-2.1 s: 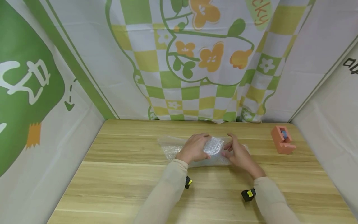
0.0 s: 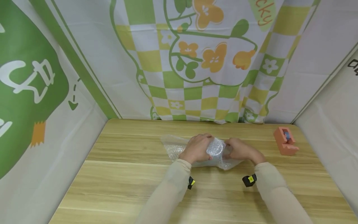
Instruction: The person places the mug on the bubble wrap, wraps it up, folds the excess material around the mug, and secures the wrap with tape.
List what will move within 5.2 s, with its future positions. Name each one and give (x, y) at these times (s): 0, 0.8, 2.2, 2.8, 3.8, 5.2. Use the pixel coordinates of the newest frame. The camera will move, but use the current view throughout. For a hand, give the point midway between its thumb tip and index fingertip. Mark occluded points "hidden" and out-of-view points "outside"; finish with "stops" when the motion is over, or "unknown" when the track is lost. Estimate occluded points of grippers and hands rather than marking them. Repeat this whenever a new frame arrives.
left hand: (207, 147) (208, 147) (208, 148) (208, 147) (199, 145) (186, 150)
right hand: (217, 152) (222, 145) (223, 139) (215, 144) (214, 144) (213, 147)

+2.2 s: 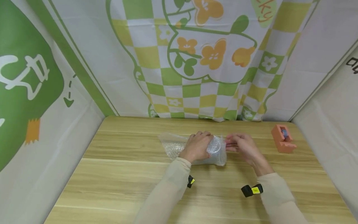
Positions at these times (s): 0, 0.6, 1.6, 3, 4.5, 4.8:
left hand: (207, 146) (206, 145) (197, 143) (185, 148) (188, 150) (187, 150)
right hand: (222, 137) (213, 142) stops

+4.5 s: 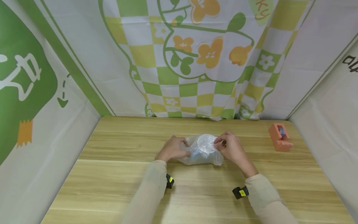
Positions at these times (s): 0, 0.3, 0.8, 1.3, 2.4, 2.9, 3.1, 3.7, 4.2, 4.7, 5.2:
left hand: (185, 150) (184, 150) (185, 151) (182, 147) (193, 137) (194, 138) (196, 140) (202, 145) (206, 147) (202, 147) (201, 146)

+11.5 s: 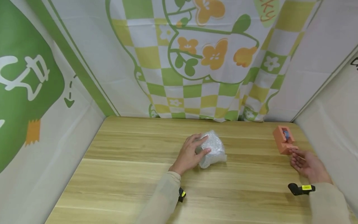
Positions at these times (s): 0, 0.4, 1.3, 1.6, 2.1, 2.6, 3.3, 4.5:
strip of clear tape: hidden (288, 154) (237, 145) (228, 142) (212, 141) stops

